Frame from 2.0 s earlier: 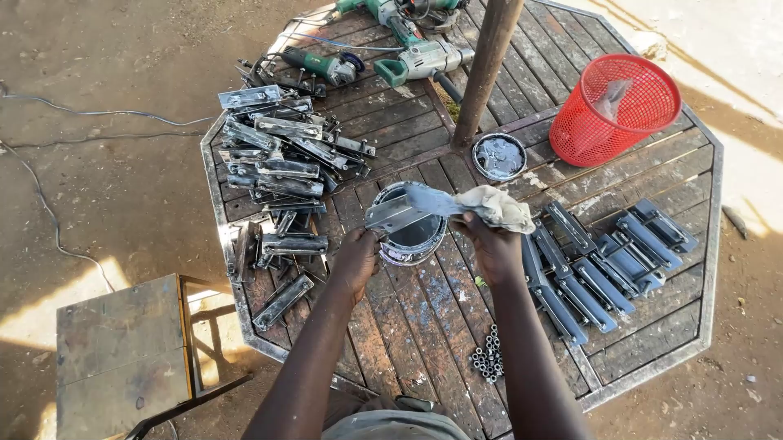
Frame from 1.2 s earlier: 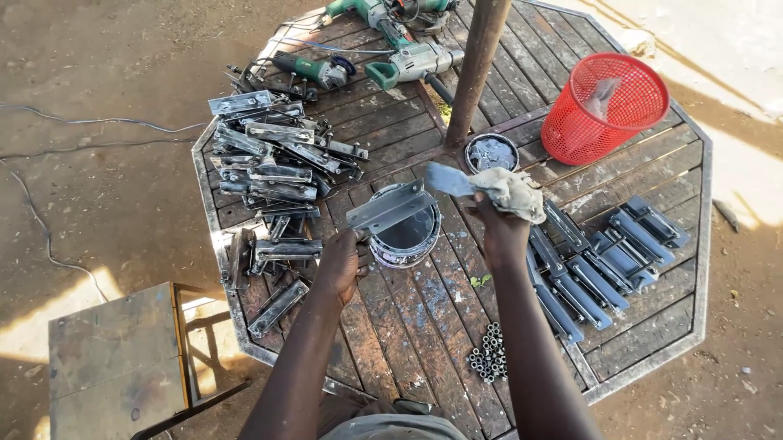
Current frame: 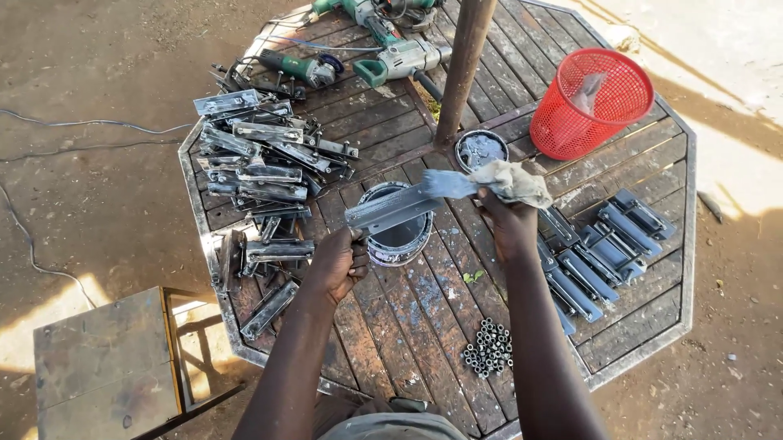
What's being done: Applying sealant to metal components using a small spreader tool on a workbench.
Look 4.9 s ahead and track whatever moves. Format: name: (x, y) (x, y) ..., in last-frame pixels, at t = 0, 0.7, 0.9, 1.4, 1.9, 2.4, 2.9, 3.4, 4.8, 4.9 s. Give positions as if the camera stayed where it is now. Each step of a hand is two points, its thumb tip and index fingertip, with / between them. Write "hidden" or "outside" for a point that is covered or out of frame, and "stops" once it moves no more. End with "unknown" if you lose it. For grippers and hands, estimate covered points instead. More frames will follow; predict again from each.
paint brush with rag-wrapped handle: (486, 185) (495, 197) (523, 187) (426, 221) (420, 214) (499, 200) (498, 209) (496, 212) (481, 235) (499, 247)
grey angled metal plate with holes: (390, 210) (397, 218) (392, 214) (377, 217) (380, 223) (383, 205) (386, 216) (389, 218) (388, 242) (377, 240)
left hand: (362, 234)/(359, 245) (364, 237)/(363, 246) (361, 236)/(363, 244) (357, 223)/(360, 243) (356, 226)/(361, 247) (346, 224)/(354, 233) (349, 227)/(354, 238) (354, 225)/(361, 237) (357, 245)/(356, 253) (341, 247)/(339, 256)
right hand: (482, 191)/(497, 175) (480, 210)/(488, 192) (515, 195)/(530, 172) (430, 232)/(431, 201) (404, 229)/(408, 214) (501, 197)/(499, 207) (499, 203)/(504, 209) (498, 207)/(497, 216) (477, 235)/(480, 240) (493, 244)/(496, 248)

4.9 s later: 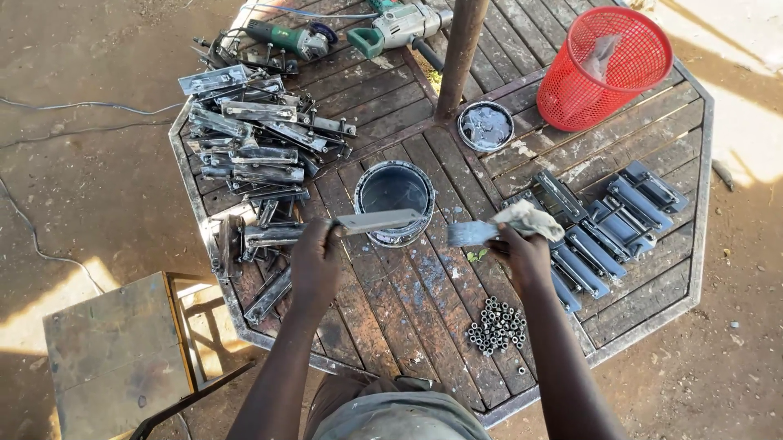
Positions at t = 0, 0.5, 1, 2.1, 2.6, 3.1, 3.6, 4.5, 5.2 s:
paint brush with rag-wrapped handle: (505, 225) (503, 294) (512, 318) stops
grey angled metal plate with holes: (378, 221) (337, 219) (287, 238) (268, 241) (283, 234) (289, 217) (307, 212) (314, 216) (318, 221)
metal strip with two long bolts: hidden hidden (318, 245) (305, 274) (345, 234) (338, 229) (362, 229) (369, 234) (340, 246)
left hand: (340, 230)/(338, 239) (315, 256)/(314, 265) (270, 280)/(276, 281) (271, 282)/(268, 288) (297, 277)/(290, 283) (307, 266)/(298, 270) (319, 267)/(312, 269) (325, 270)/(317, 274) (333, 273)/(329, 279)
right hand: (499, 222)/(502, 225) (508, 294)/(507, 298) (519, 315)/(507, 326) (339, 258)/(343, 267) (365, 232)/(353, 233) (354, 220)/(341, 214) (374, 224)/(357, 218) (381, 228)/(363, 221) (353, 249)/(354, 215)

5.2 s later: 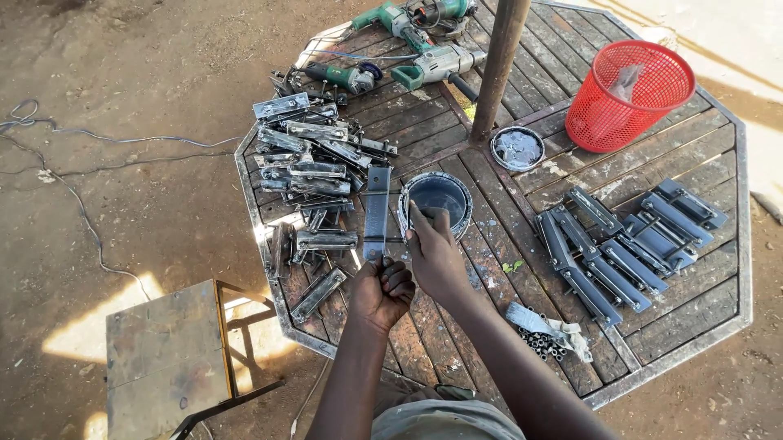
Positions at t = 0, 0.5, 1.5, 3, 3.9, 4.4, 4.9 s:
paint brush with rag-wrapped handle: (549, 329) (549, 329) (549, 329) (537, 318) (510, 211) (451, 190) (436, 189)
grey angled metal plate with holes: (377, 213) (392, 223) (407, 238) (393, 241) (385, 236) (360, 240) (368, 243)
metal strip with two long bolts: (407, 215) (414, 218) (402, 245) (373, 245) (363, 242) (335, 247) (342, 249)
left hand: (387, 260)/(384, 265) (384, 263)/(385, 269) (394, 292)/(420, 308) (389, 246)/(368, 260) (390, 256)/(353, 243) (356, 243)/(348, 258) (362, 249)/(349, 256)
right hand: (411, 231)/(412, 203) (431, 199)/(427, 182) (409, 247)/(417, 249) (544, 334)/(554, 317) (514, 223)/(517, 209) (444, 181)/(449, 177) (438, 190)/(442, 186)

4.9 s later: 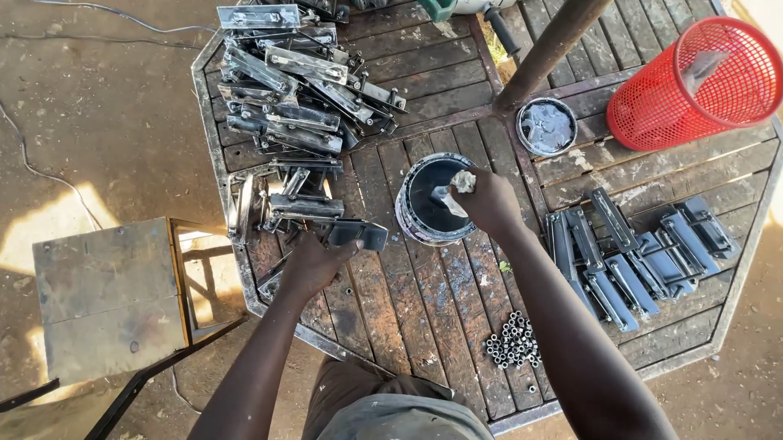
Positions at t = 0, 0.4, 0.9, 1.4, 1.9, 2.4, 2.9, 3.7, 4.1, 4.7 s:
paint brush with rag-wrapped handle: (455, 192) (452, 190) (498, 222) (505, 260) (497, 256) (492, 260) (502, 265) (454, 301) (454, 300) (481, 279)
grey angled metal plate with holes: (358, 235) (357, 236) (367, 217) (382, 216) (388, 213) (388, 207) (377, 236) (388, 264) (388, 262) (388, 230)
metal strip with two long bolts: (325, 238) (325, 239) (346, 235) (359, 235) (365, 233) (365, 225) hidden hidden hidden hidden
left hand: (351, 245)/(333, 243) (356, 245)/(325, 247) (380, 256)/(330, 227) (394, 252)/(343, 215) (406, 252)/(354, 207) (406, 252)/(352, 205) (395, 254)/(350, 231) (392, 263)/(361, 248) (392, 261)/(358, 240) (409, 247)/(358, 226)
right hand: (456, 190)/(461, 183) (450, 190)/(459, 184) (512, 210)/(504, 216) (516, 249)/(509, 256) (506, 241)/(499, 250) (505, 247)/(494, 256) (506, 258)/(504, 260) (446, 296)/(448, 285) (447, 295)/(447, 284) (491, 276)/(491, 278)

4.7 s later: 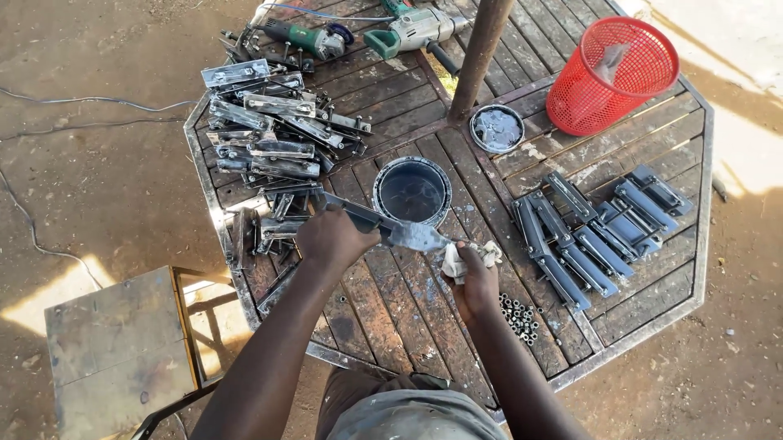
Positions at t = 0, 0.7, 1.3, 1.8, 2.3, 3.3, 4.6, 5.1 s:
paint brush with rag-wrapped handle: (448, 248) (502, 312) (468, 282) (495, 328) (506, 318) stops
grey angled metal plate with holes: (361, 220) (382, 249) (377, 235) (384, 245) (428, 267) (293, 313) (352, 306) (360, 311)
metal strip with two long bolts: hidden (358, 256) (358, 249) (363, 257) (400, 273) (300, 345) (343, 302) (351, 309)
flat silver metal plate with two holes: hidden hidden hidden hidden hidden (317, 255) (363, 282) (371, 287)
left hand: (380, 230)/(335, 223) (383, 272)/(344, 229) (386, 274)/(341, 227) (388, 272)/(351, 245) (424, 305)/(399, 245) (284, 319)/(309, 337) (338, 273)/(375, 313) (349, 280)/(386, 321)
right hand: (458, 246)/(460, 250) (512, 304)/(505, 310) (485, 273)/(479, 275) (495, 319)/(506, 332) (462, 241)/(436, 251) (325, 263)/(321, 252) (415, 292)/(403, 287) (415, 307)/(401, 297)

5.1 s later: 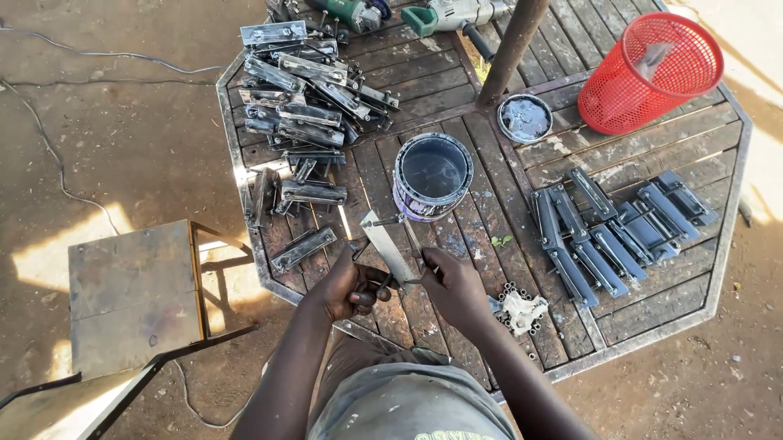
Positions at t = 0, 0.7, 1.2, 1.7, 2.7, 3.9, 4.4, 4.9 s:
grey angled metal plate with holes: (374, 271) (381, 254) (387, 252) (411, 260) (603, 173) (607, 169) (607, 182) (607, 182)
metal strip with two long bolts: (366, 268) (368, 265) (374, 265) (398, 277) (592, 182) (600, 175) (608, 191) (608, 191)
flat silver metal plate with two holes: (388, 248) (388, 247) (394, 249) (416, 258) (603, 167) (606, 164) (604, 178) (604, 178)
unpainted bolted metal bracket: (303, 249) (303, 249) (303, 249) (303, 249) (303, 249) (303, 249) (311, 242) (349, 235)
left hand: (368, 239)/(398, 284) (366, 241)/(396, 285) (373, 242)/(403, 287) (400, 245)/(416, 296) (394, 257)/(404, 268) (390, 254)/(393, 267) (323, 252)/(301, 232) (359, 244)/(347, 238)
right hand: (430, 270)/(417, 260) (413, 278)/(405, 250) (407, 260)/(414, 247) (426, 284)/(436, 259) (612, 172)/(628, 164) (605, 167)/(618, 154) (408, 288)/(400, 281) (370, 261)/(366, 252)

